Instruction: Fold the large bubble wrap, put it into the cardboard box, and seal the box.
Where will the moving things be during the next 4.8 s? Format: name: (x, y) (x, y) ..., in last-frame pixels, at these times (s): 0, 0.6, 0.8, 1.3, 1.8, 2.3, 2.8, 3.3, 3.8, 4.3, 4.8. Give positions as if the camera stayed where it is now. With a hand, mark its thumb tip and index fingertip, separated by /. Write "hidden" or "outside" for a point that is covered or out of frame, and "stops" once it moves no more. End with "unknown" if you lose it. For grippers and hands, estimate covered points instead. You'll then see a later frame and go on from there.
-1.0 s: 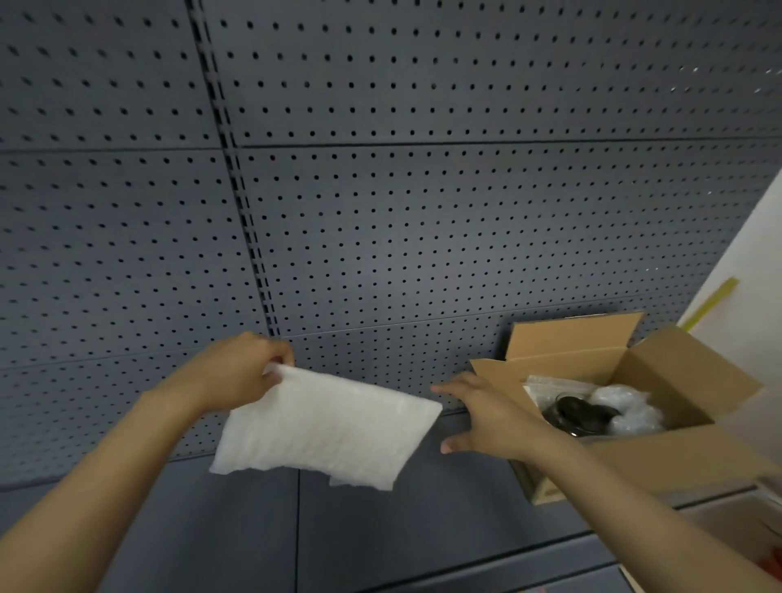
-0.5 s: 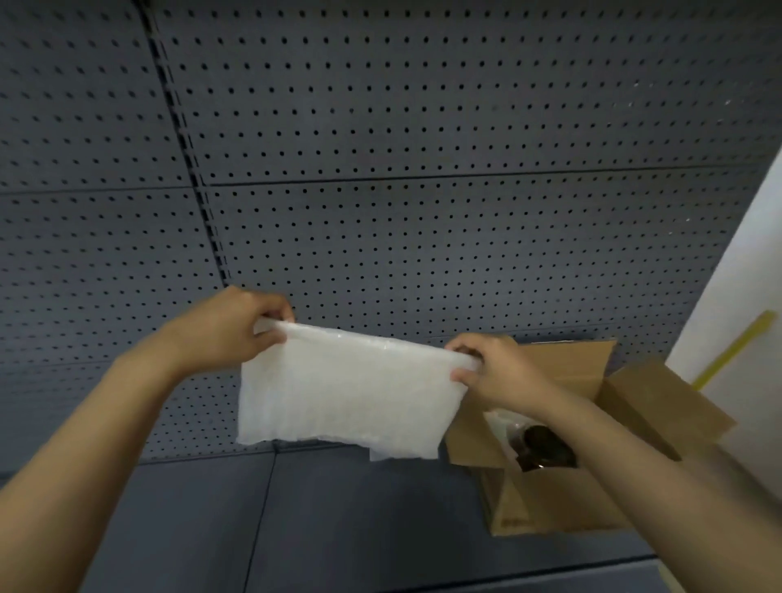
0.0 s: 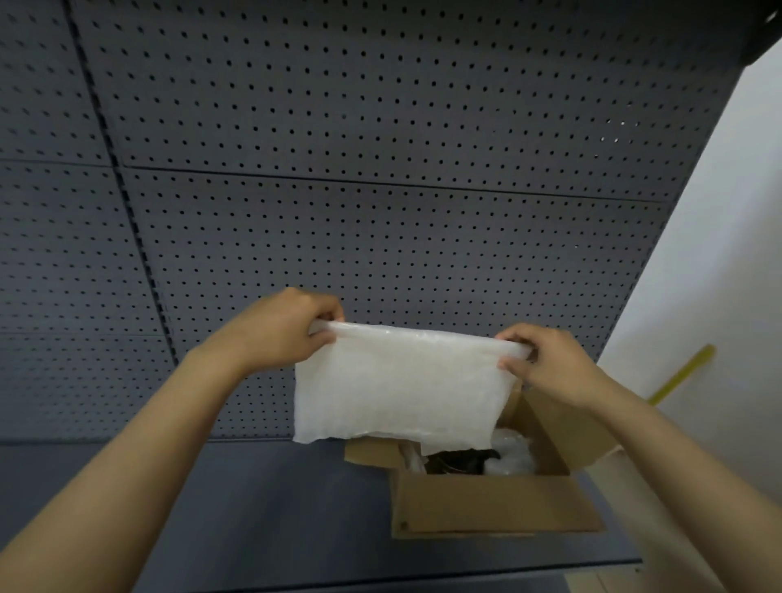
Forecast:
folded white bubble wrap: (406, 385) (535, 339) (569, 339) (536, 389) (527, 389) (525, 386) (516, 385) (507, 385) (530, 381) stops
brown cardboard box: (479, 477) (479, 477) (479, 477) (479, 477) (479, 477) (479, 477) (479, 477) (479, 477) (474, 459) (488, 452) (476, 457)
left hand: (332, 334)/(341, 331) (436, 358)/(441, 355) (429, 416)/(448, 399) (412, 475)/(427, 453) (418, 468)/(438, 439) (416, 462)/(462, 414) (418, 464)/(459, 407) (407, 469)/(448, 402) (397, 417)/(378, 382) (463, 406)/(446, 372) (454, 509)/(470, 440)
right hand: (501, 361)/(490, 346) (571, 375)/(568, 371) (575, 411)/(569, 400) (557, 467)/(539, 453) (548, 467)/(534, 464) (541, 464)/(499, 422) (537, 461)/(496, 427) (524, 465)/(479, 412) (535, 432)/(514, 387) (545, 380)/(551, 370) (520, 429)/(508, 433)

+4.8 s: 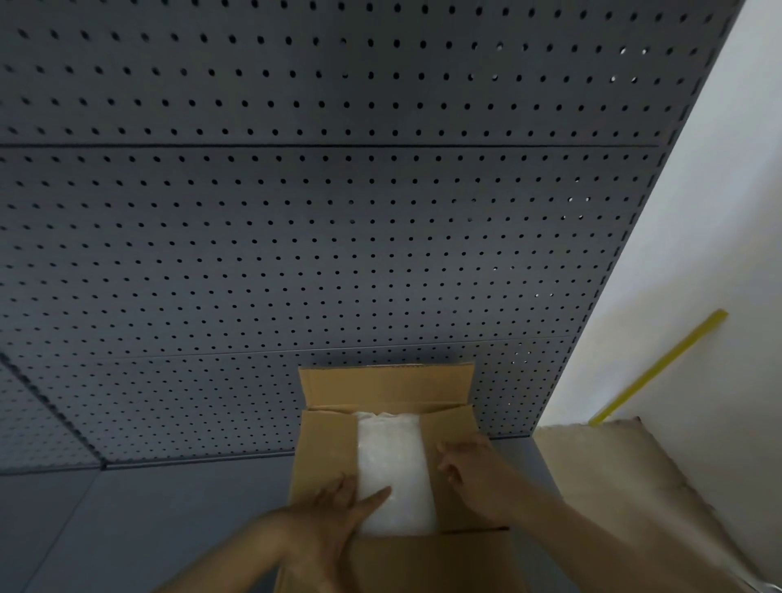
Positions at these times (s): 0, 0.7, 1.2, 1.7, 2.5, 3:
brown cardboard box: (398, 499) (398, 485) (396, 482) (395, 491) stops
left hand: (353, 583)/(387, 481) (370, 475)/(379, 408) (357, 510)/(379, 368) (372, 463)/(390, 412) (367, 474)/(381, 430) (376, 457)/(374, 418)
right hand: (451, 465)/(441, 465) (454, 409)/(443, 424) (456, 479)/(444, 421) (450, 487)/(425, 422) (410, 488)/(409, 427) (415, 479)/(406, 433)

